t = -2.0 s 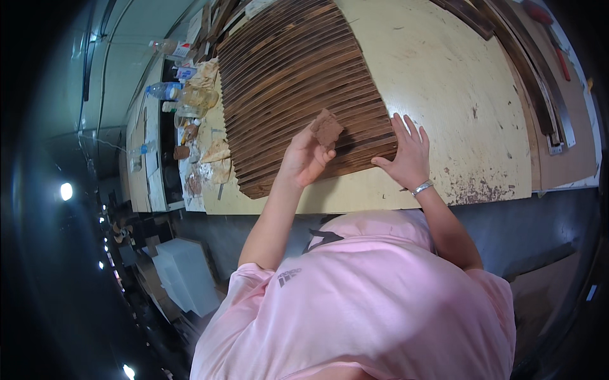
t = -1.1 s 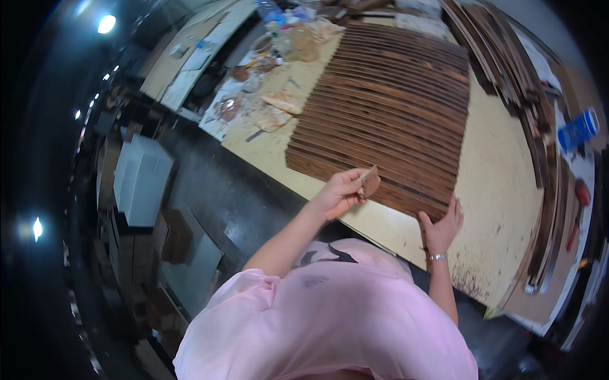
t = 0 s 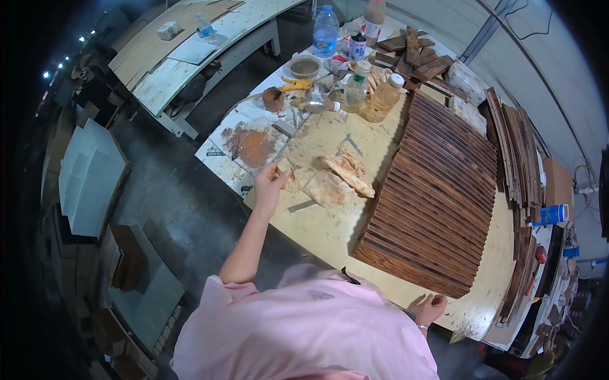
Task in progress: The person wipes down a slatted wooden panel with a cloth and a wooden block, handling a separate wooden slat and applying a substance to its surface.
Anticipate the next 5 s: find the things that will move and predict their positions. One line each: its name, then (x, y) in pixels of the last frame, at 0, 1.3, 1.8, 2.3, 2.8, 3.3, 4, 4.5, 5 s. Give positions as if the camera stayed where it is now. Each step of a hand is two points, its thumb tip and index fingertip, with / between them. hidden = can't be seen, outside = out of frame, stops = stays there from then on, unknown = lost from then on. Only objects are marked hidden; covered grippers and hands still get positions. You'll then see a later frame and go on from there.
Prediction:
small yellow and brown sanding block: (284, 177) (293, 146) (246, 140) (257, 147) (256, 149) (256, 149) (259, 149) (254, 145) (287, 132)
left hand: (289, 174)/(287, 165) (289, 148)/(291, 141) (252, 151)/(247, 137) (261, 157)/(260, 145) (309, 180)/(300, 158) (301, 208)/(300, 200) (256, 153)/(261, 140) (249, 149)/(249, 140) (275, 132)/(279, 133)
right hand: (429, 296)/(434, 297) (426, 298)/(428, 296) (426, 298)/(427, 296) (426, 293)/(427, 293) (426, 279)/(428, 281) (425, 282)/(425, 283) (419, 283)/(421, 287) (418, 286)/(420, 289) (414, 284)/(418, 286)

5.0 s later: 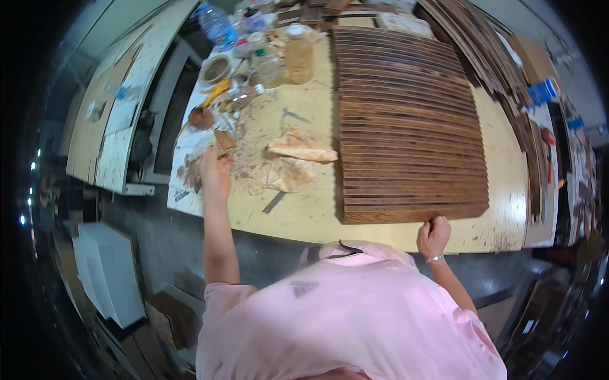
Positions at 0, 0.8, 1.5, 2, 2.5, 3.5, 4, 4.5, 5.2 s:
small yellow and brown sanding block: (225, 142) (464, 170) (483, 182) (469, 181) (482, 186) (462, 195) (451, 199) (434, 194) (461, 174)
left hand: (216, 147)/(221, 145) (452, 164)/(452, 153) (468, 174)/(476, 176) (458, 175)/(460, 177) (469, 181)/(473, 182) (481, 199)/(486, 201) (430, 198)/(442, 196) (407, 193)/(421, 191) (445, 170)/(455, 168)
right hand: (428, 223)/(432, 224) (466, 208)/(490, 192) (456, 208)/(474, 185) (456, 208)/(474, 185) (456, 208)/(474, 185) (455, 212)/(472, 185) (458, 213)/(476, 185) stops

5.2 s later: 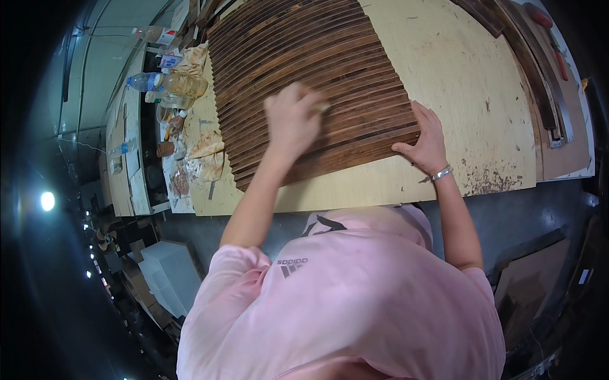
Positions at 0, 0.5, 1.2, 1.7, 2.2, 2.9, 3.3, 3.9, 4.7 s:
small yellow and brown sanding block: (322, 106) (324, 95) (347, 81) (391, 109) (319, 146) (248, 189) (237, 186) (236, 175) (313, 83)
left hand: (315, 109)/(329, 99) (314, 101)/(325, 89) (327, 82)/(347, 72) (375, 112)/(379, 101) (400, 136)/(410, 131) (248, 192)/(252, 180) (241, 186)/(241, 174) (238, 177)/(233, 164) (316, 85)/(313, 77)
right hand: (392, 148)/(412, 103) (390, 149)/(409, 102) (389, 148)/(407, 102) (388, 146)/(406, 101) (395, 148)/(405, 101) (404, 144)/(416, 100) (403, 144)/(418, 100) (401, 148)/(417, 102) (398, 152)/(412, 101)

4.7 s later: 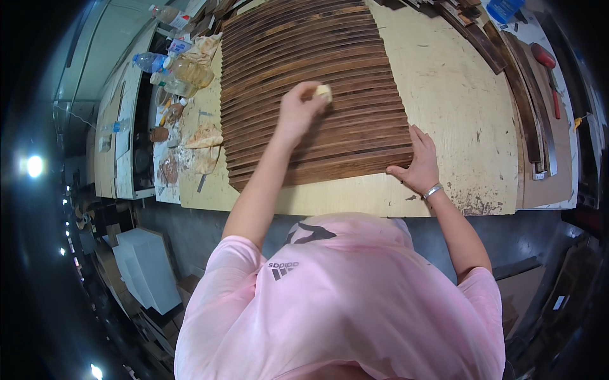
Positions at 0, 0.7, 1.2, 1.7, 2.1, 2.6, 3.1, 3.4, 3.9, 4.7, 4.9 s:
small yellow and brown sanding block: (324, 93) (359, 62) (369, 68) (265, 106) (297, 107) (390, 83) (215, 141) (215, 141) (227, 148) (213, 163) (261, 141)
left hand: (327, 96)/(324, 87) (366, 66)/(361, 55) (373, 73)/(371, 60) (271, 107)/(267, 97) (302, 113)/(299, 100) (388, 100)/(388, 83) (221, 140)/(216, 132) (210, 135)/(212, 130) (233, 149)/(230, 141) (225, 159)/(220, 151) (265, 142)/(261, 133)

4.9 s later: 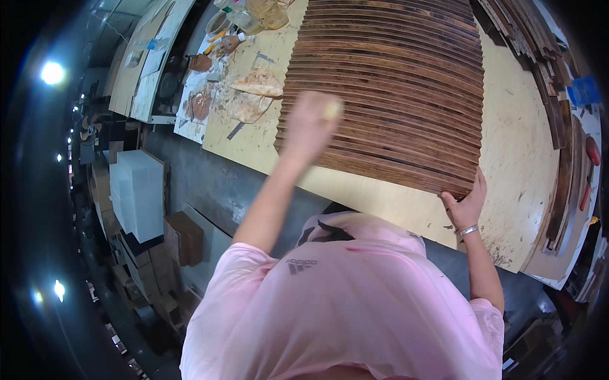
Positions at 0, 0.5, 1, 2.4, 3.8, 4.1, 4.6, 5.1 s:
small yellow and brown sanding block: (331, 110) (326, 124) (345, 116) (340, 106) (466, 93) (320, 51) (440, 68) (419, 56)
left hand: (335, 114)/(335, 102) (320, 127)/(323, 115) (342, 119)/(345, 111) (329, 114)/(346, 108) (457, 86)/(469, 90) (309, 50)/(323, 42) (434, 66)/(441, 66) (414, 52)/(423, 51)
right hand: (440, 194)/(475, 166) (439, 192)/(476, 165) (438, 194)/(474, 166) (437, 195)/(474, 164) (440, 195)/(469, 164) (486, 141)/(494, 121) (475, 98)/(477, 80) (472, 98)/(475, 79)

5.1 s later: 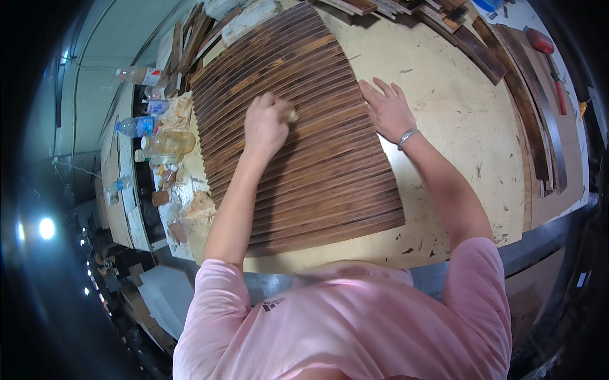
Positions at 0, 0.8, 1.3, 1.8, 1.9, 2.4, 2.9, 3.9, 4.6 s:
small yellow and brown sanding block: (290, 116) (301, 101) (262, 127) (230, 153) (200, 167) (196, 183) (239, 169) (324, 99) (348, 97)
left hand: (284, 116)/(291, 109) (287, 103)/(302, 92) (249, 132)/(260, 119) (218, 159)/(227, 148) (195, 174)/(199, 161) (194, 188)/(194, 176) (227, 175)/(240, 165) (314, 105)/(321, 94) (336, 99)/(348, 87)

